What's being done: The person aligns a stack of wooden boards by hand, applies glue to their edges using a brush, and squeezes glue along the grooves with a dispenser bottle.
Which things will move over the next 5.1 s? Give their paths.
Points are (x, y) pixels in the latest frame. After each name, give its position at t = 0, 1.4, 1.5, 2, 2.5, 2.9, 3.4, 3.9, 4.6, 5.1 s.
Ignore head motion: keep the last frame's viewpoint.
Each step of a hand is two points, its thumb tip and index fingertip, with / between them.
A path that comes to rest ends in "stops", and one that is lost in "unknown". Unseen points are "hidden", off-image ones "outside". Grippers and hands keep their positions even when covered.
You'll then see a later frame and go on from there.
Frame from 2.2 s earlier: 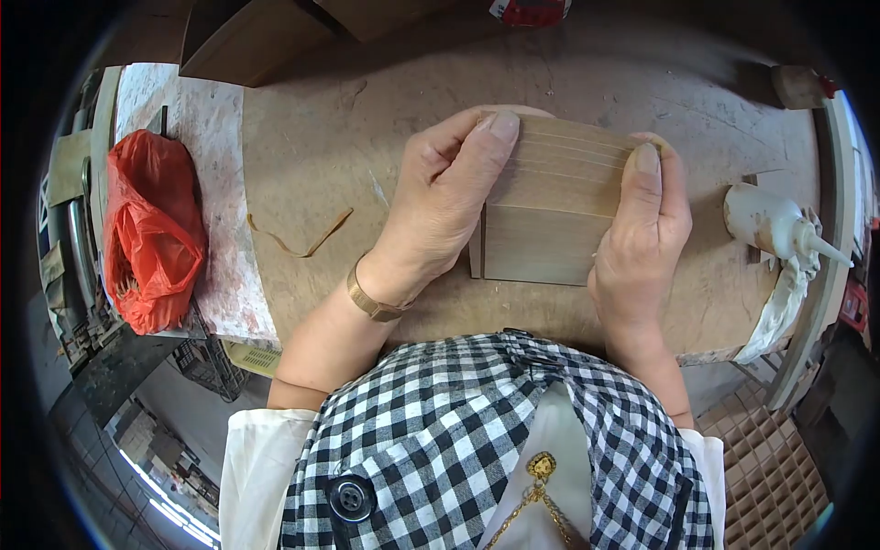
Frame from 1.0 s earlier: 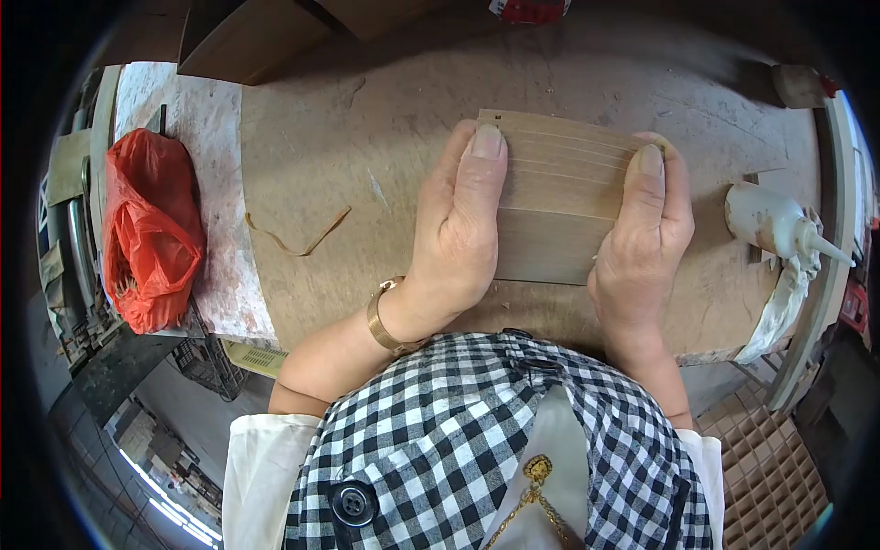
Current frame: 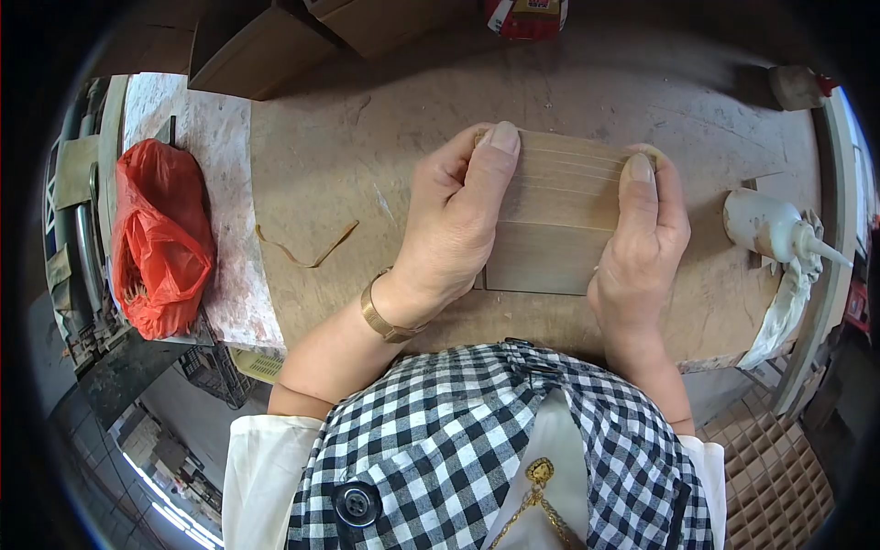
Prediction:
stack of grooved wooden boards: (555, 213) (563, 267) (547, 279) (548, 319) (559, 297) (551, 286) (552, 280) stops
left hand: (505, 136)/(516, 178) (514, 316)/(512, 229) (506, 343)/(508, 256) (507, 370)/(511, 291) unknown
right hand: (639, 169)/(617, 159) (711, 238)/(667, 194) (738, 263)/(695, 210) (701, 286)/(657, 244) (652, 270)/(620, 269) (643, 254)/(616, 256) (641, 246)/(619, 237) (642, 242)/(614, 248) (643, 242)/(616, 242) (634, 240)/(608, 232)

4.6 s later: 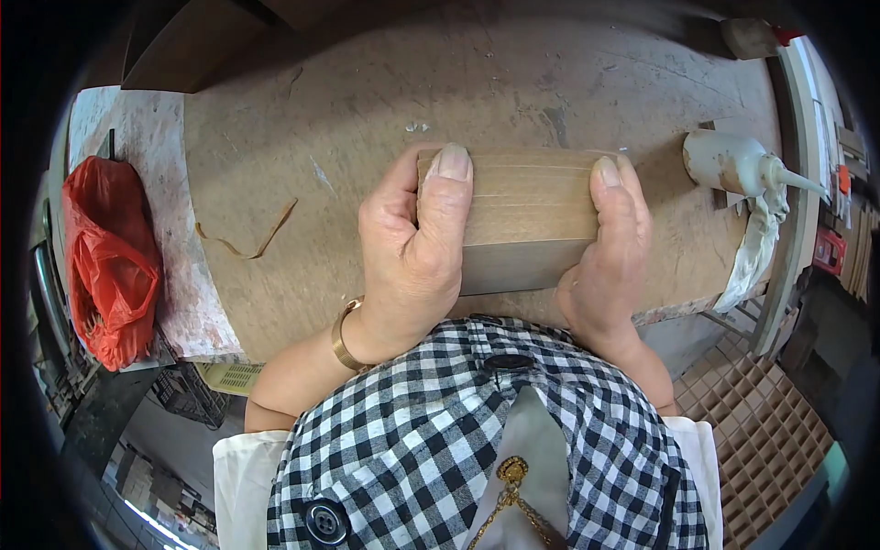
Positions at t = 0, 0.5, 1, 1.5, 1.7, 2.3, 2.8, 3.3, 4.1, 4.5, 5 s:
left hand: (458, 162)/(477, 172) (461, 159)/(479, 166) (462, 155)/(478, 162) (460, 156)/(477, 154) (456, 156)/(476, 144) (436, 171)/(459, 129) (435, 176)/(454, 122) (429, 175)/(448, 117) (433, 186)/(444, 123) stops
right hand: (607, 175)/(577, 178) (597, 173)/(567, 170) (601, 175)/(573, 156) (595, 183)/(573, 147) stops

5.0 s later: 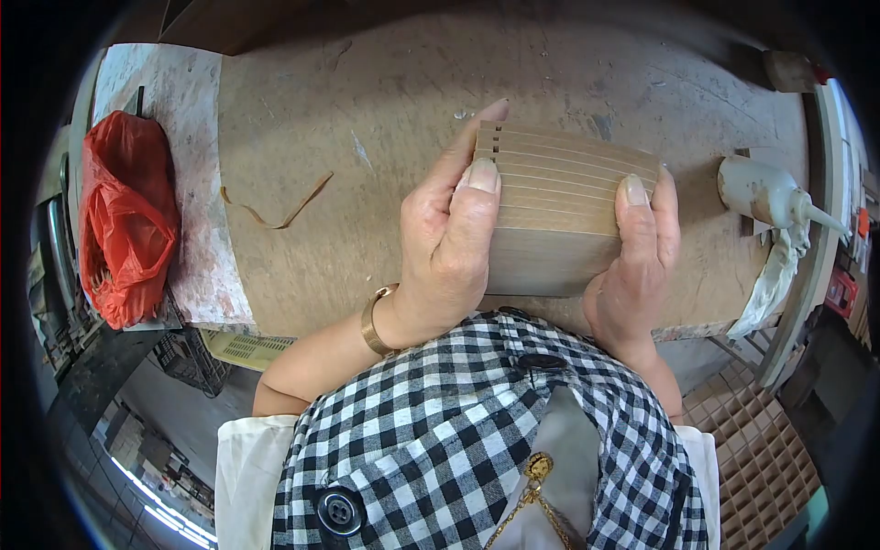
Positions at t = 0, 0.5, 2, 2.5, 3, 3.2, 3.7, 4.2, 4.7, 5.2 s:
left hand: (488, 173)/(498, 112) (484, 166)/(497, 109) (509, 198)/(491, 133) (494, 176)/(507, 135) (493, 174)/(511, 136) (490, 172)/(522, 191) (490, 170)/(525, 175) (491, 174)/(511, 136) (487, 172)/(518, 175) (490, 172)/(497, 134)
right hand: (623, 190)/(626, 155) (620, 189)/(627, 158) (632, 193)/(620, 171) (622, 198)/(627, 160) (625, 220)/(632, 147) (617, 222)/(637, 151) (627, 230)/(638, 148) (628, 225)/(637, 148) (626, 240)/(640, 149) (633, 229)/(633, 149)

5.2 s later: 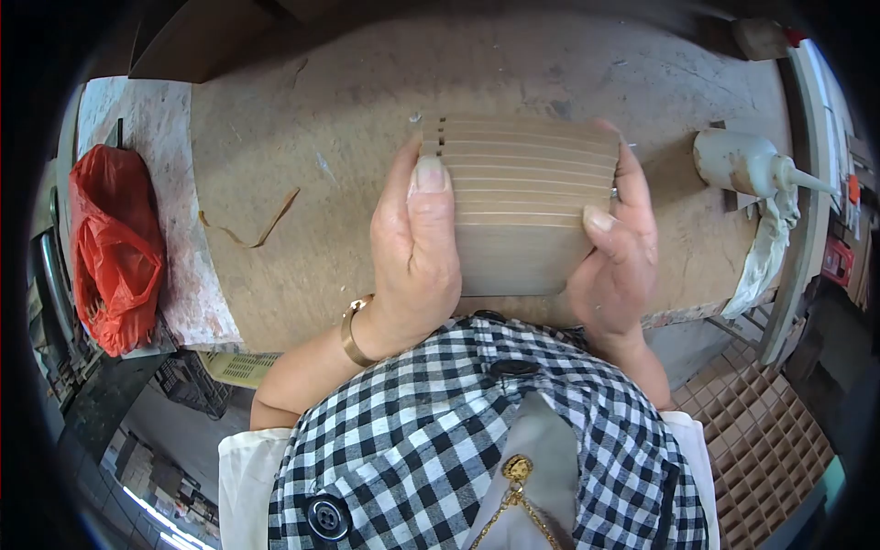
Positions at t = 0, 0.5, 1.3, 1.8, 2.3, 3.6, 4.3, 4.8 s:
stack of grooved wooden boards: (514, 208) (518, 210) (517, 210) (515, 207) (517, 209) (527, 210) (522, 212) (526, 228)
left hand: (433, 171)/(444, 132) (435, 177)/(457, 159) (432, 178)/(463, 162) (433, 173)/(448, 137) (431, 177)/(461, 162) (427, 177)/(457, 156) (469, 220)/(458, 171) (493, 292)/(483, 196)
right hand: (596, 213)/(590, 129) (608, 190)/(596, 129) (597, 224)/(598, 133) (592, 223)/(594, 131) (605, 203)/(597, 136) (587, 248)/(600, 136) (591, 227)/(602, 141) (604, 260)/(614, 154)

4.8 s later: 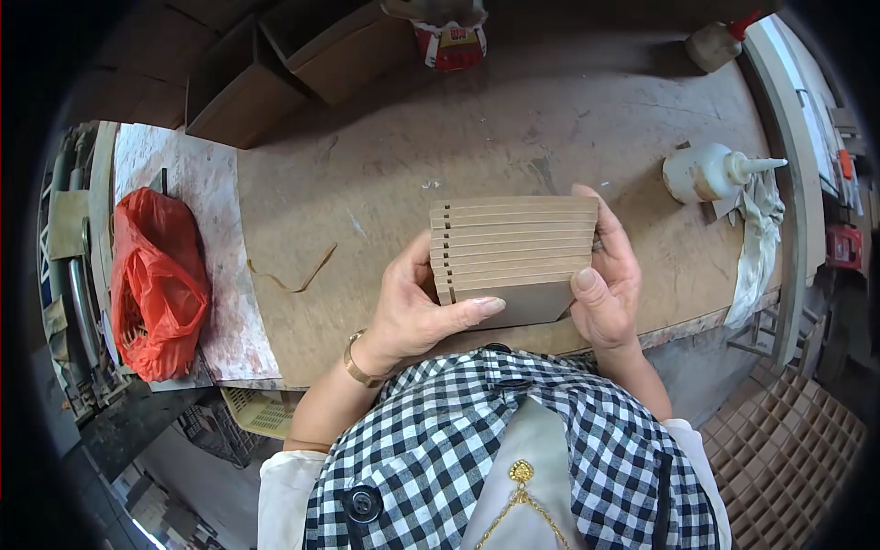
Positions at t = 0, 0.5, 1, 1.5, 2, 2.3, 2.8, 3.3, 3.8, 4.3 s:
stack of grooved wooden boards: (512, 258) (492, 272) (485, 280) (482, 276) (484, 276) (485, 277) (486, 276) (488, 276) (487, 277) (478, 282)
left hand: (492, 312)/(478, 239) (474, 325)/(460, 245) (470, 329)/(460, 260) (437, 278)/(444, 237) (412, 240)/(456, 223) (413, 244)/(455, 222) (400, 247)/(434, 219) (463, 330)/(442, 254) stops
right hand: (573, 273)/(573, 192) (602, 207)/(578, 122) (528, 235)/(533, 163) (512, 291)/(530, 220) (511, 292)/(532, 222) (510, 292)/(533, 222) (508, 292)/(531, 222) (514, 294)/(534, 220) (508, 303)/(530, 221) (530, 263)/(536, 170)

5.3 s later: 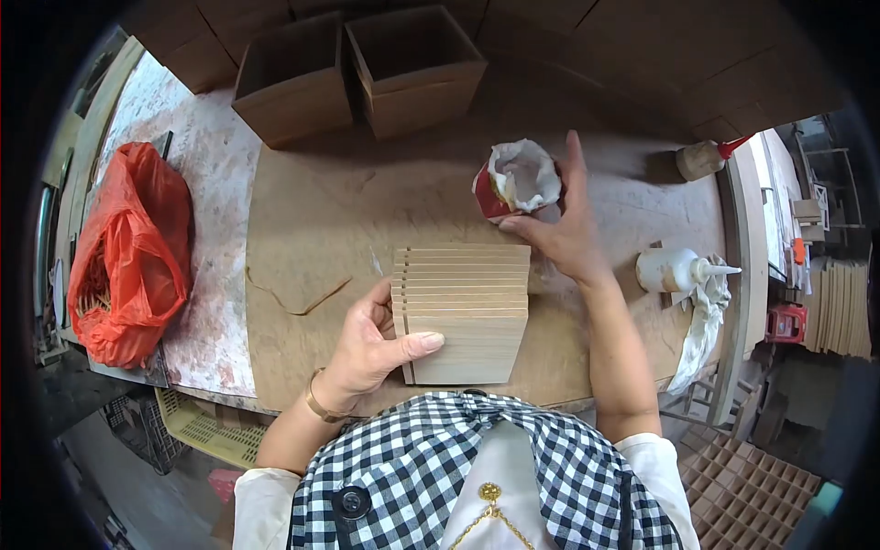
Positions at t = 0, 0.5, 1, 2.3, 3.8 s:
stack of grooved wooden boards: (461, 311) (470, 294) (470, 285) (468, 286) (463, 293)
wooden-handled glue brush: (511, 141) (517, 171) (562, 166) (653, 173) (542, 262)
left hand: (437, 347)/(428, 285) (450, 329)/(435, 271) (454, 315)/(437, 263) (452, 320)/(434, 266) (451, 325)/(436, 266)
right hand: (509, 216)/(567, 143) (503, 175)/(509, 162) (575, 142)/(557, 155) (714, 177)/(689, 167) (590, 247)/(573, 249)

